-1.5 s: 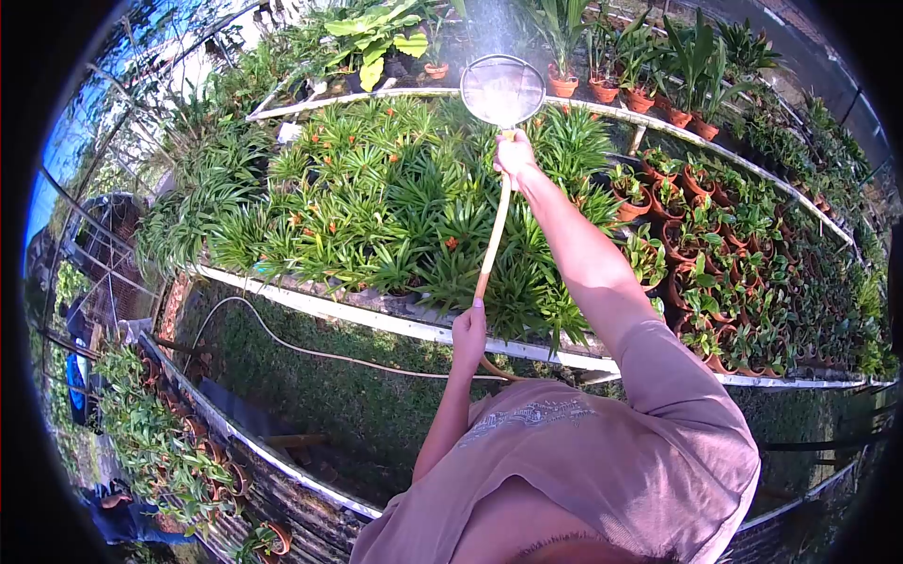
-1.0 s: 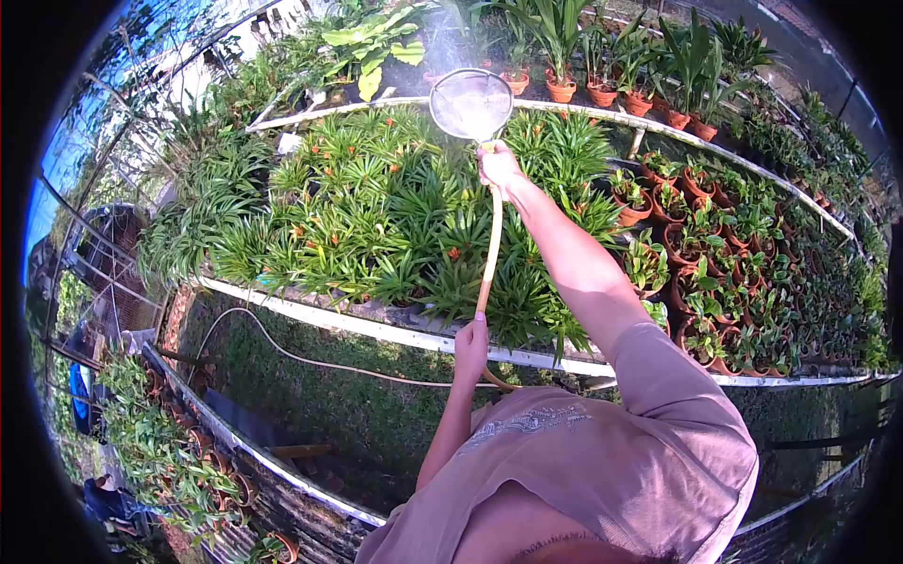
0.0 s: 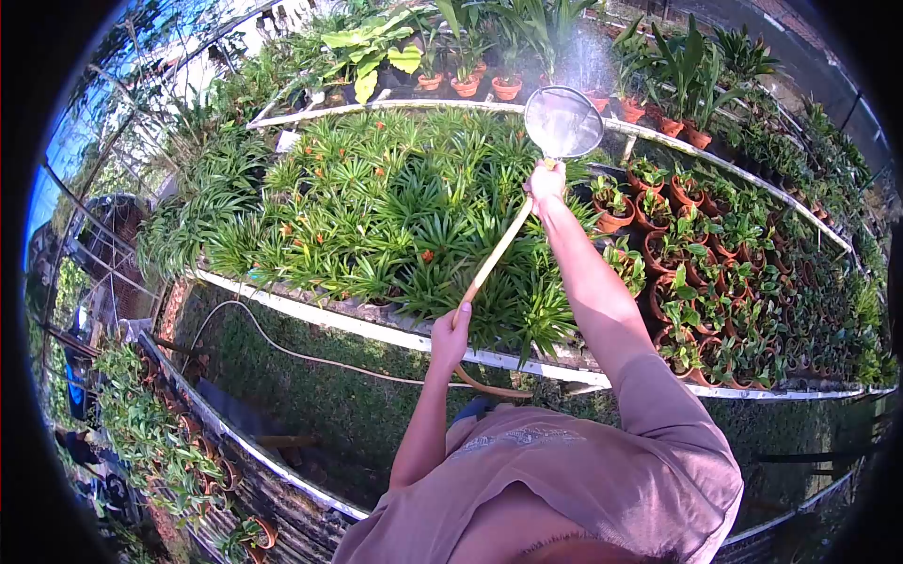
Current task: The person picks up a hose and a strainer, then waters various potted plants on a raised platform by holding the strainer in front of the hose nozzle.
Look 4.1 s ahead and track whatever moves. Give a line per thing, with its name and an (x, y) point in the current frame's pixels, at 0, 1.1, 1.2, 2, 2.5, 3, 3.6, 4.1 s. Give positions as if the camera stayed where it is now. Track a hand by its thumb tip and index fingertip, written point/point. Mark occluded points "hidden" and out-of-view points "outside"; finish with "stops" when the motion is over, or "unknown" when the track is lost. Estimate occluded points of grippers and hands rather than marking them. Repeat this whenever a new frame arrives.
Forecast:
round metal mesh strainer: (563, 123) (321, 95) (322, 93) (375, 76) (440, 68) (392, 72) (402, 84) (422, 89)
yellow garden hose: (499, 250) (318, 224) (317, 224) (339, 210) (376, 209) (365, 208) (357, 216) (363, 219)
left hand: (466, 305)/(462, 331) (303, 275)/(309, 298) (303, 275)/(309, 298) (315, 263)/(316, 285) (348, 256)/(350, 275) (342, 260)/(342, 281) (332, 262)/(332, 284) (337, 265)/(338, 287)
right hand: (539, 161)/(544, 162) (325, 134)/(329, 132) (325, 133)/(329, 131) (366, 120)/(372, 115) (422, 110)/(429, 108) (387, 114)/(393, 112) (392, 125)/(398, 124) (406, 128)/(412, 128)

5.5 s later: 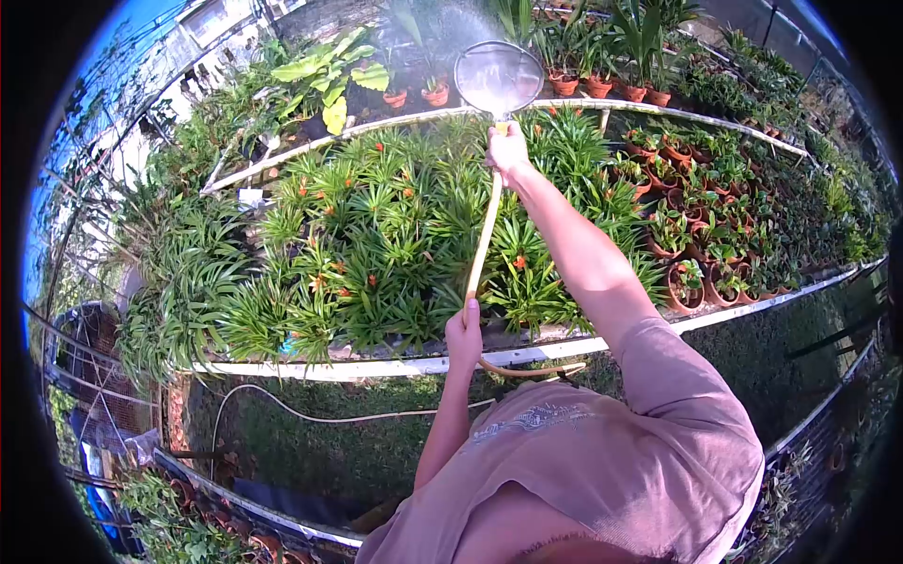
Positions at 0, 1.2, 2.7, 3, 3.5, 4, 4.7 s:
round metal mesh strainer: (498, 78) (624, 91) (639, 123) (569, 113) (480, 126) (443, 130) (501, 136)
yellow garden hose: (487, 233) (567, 229) (617, 245) (554, 249) (494, 265) (472, 272) (502, 267)
left hand: (472, 302)/(474, 327) (541, 283)/(533, 309) (597, 294)/(590, 320) (532, 309)/(532, 336) (475, 329)/(484, 356) (460, 333)/(471, 361) (478, 324)/(485, 351)
right hand: (490, 130)/(494, 130) (602, 132)/(608, 132) (627, 160)/(630, 158) (560, 156)/(564, 155) (482, 174)/(486, 170) (451, 179)/(454, 175) (501, 179)/(501, 175)

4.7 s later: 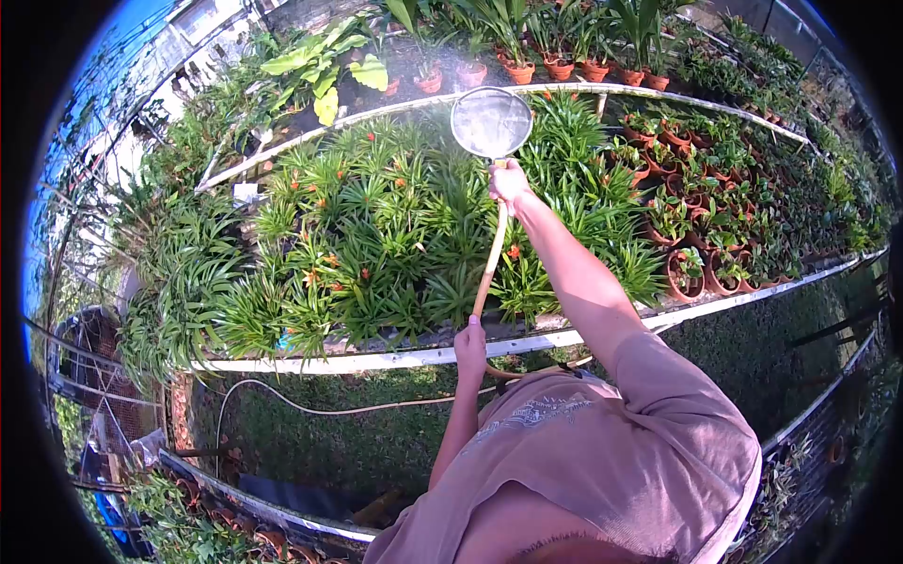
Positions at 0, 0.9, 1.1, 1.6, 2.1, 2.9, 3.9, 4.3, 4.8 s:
round metal mesh strainer: (491, 123) (723, 132) (750, 132) (770, 129) (764, 119) (812, 142) (809, 137) (809, 141) (814, 155)
yellow garden hose: (494, 258) (687, 246) (719, 242) (750, 223) (752, 203) (805, 211) stops
left hand: (471, 317)/(478, 345) (654, 284)/(647, 304) (689, 277)/(682, 298) (728, 253)/(722, 272) (739, 237)/(736, 255) (805, 237)/(801, 252) (795, 226)/(792, 242) stops
right hand: (492, 168)/(493, 164) (708, 169)/(712, 167) (738, 167)/(739, 164) (760, 159)/(761, 158) (756, 148)/(757, 147) (804, 159)/(805, 159) (801, 154)/(801, 155) (801, 160)/(800, 159) (803, 169)/(804, 170)

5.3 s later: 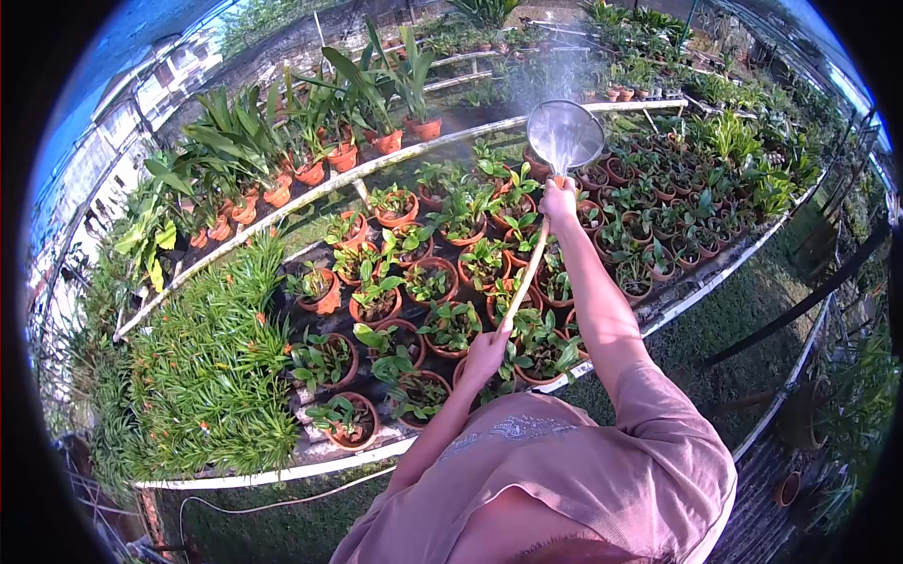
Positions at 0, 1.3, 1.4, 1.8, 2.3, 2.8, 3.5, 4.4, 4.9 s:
round metal mesh strainer: (566, 134) (601, 82) (608, 77) (591, 75) (574, 84) (564, 93) (578, 102) (570, 101) (563, 96)
yellow garden hose: (531, 272) (589, 195) (600, 183) (585, 185) (566, 198) (553, 213) (556, 226) (551, 224) (547, 223)
left hand: (508, 327)/(500, 353) (580, 241)/(568, 278) (594, 229)/(585, 265) (578, 228)/(570, 262) (557, 242)/(551, 273) (542, 264)/(537, 295) (541, 275)/(534, 307) stops
right hand: (548, 182)/(553, 180) (589, 115)/(593, 113) (595, 107)/(599, 104) (581, 110)/(585, 108) (563, 122)/(567, 120) (556, 134)/(558, 133) (565, 146)/(569, 144) (558, 142)/(561, 140) (552, 136)/(554, 136)

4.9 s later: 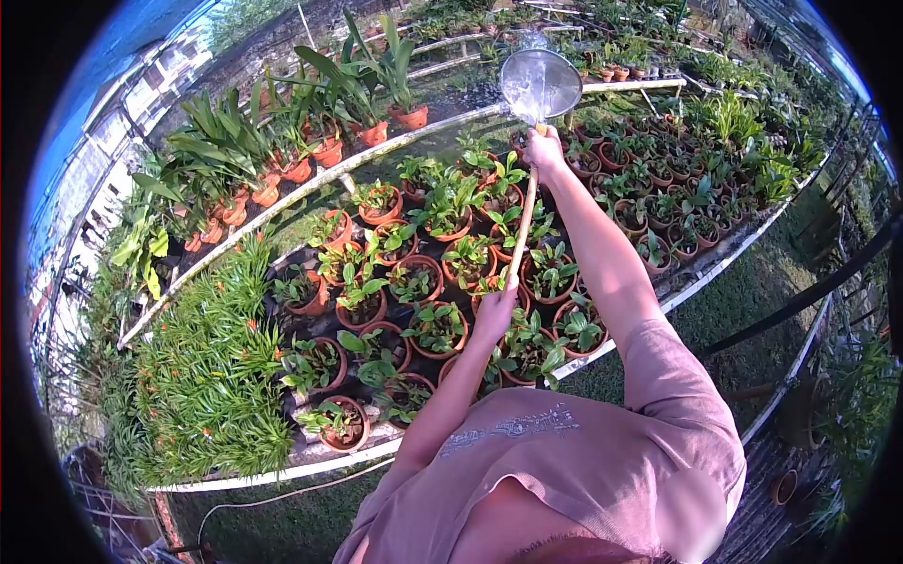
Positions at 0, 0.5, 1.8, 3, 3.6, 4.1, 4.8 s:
round metal mesh strainer: (540, 85) (521, 84) (523, 87) (526, 88) (518, 87) (522, 84) (516, 82)
yellow garden hose: (525, 226) (513, 221) (515, 224) (513, 225) (503, 225) stops
right hand: (530, 129)/(532, 128) (512, 128)/(517, 127) (515, 133)/(519, 133) (516, 132)/(522, 131) (505, 133)/(513, 129) (509, 131)/(516, 127) (502, 128)/(509, 127)

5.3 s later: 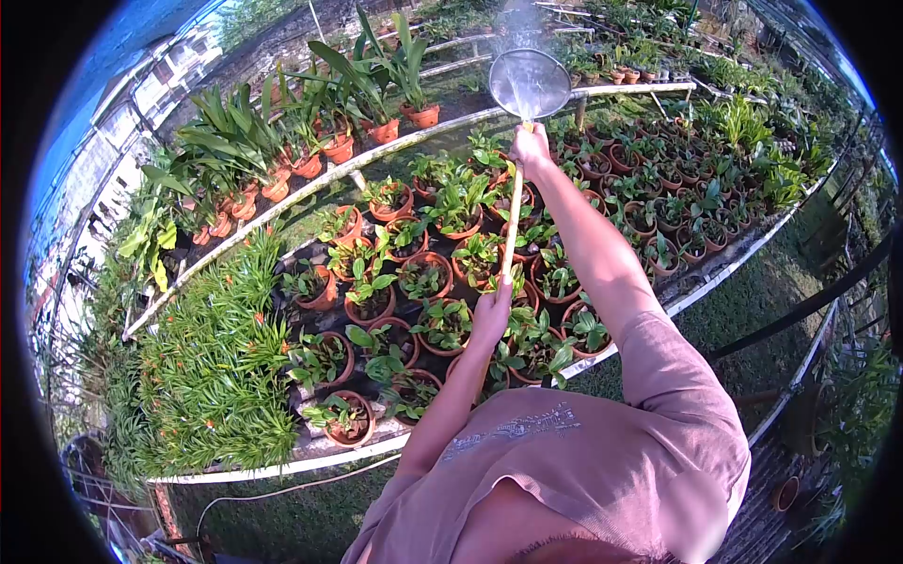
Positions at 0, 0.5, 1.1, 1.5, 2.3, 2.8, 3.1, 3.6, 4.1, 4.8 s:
round metal mesh strainer: (529, 83) (530, 84) (529, 85) (532, 90) (526, 89) (534, 88) (534, 89) (536, 94) (516, 96) (598, 105)
yellow garden hose: (514, 221) (514, 221) (516, 225) (525, 228) (511, 226) (514, 226) (514, 227) (525, 231) (525, 231) (562, 234)
left hand: (506, 282)/(504, 308) (505, 282)/(504, 309) (507, 282)/(504, 312) (514, 286)/(510, 316) (502, 286)/(503, 313) (505, 285)/(506, 311) (505, 284)/(505, 311) (516, 289)/(513, 320) (518, 294)/(515, 324) (547, 291)/(539, 321)
right hand: (516, 129)/(523, 126) (516, 127)/(522, 126) (518, 131)/(524, 129) (525, 136)/(528, 134) (513, 132)/(521, 133) (520, 132)/(528, 133) (521, 132)/(528, 133) (526, 138)/(534, 139) (511, 141)/(518, 141) (578, 143)/(585, 147)

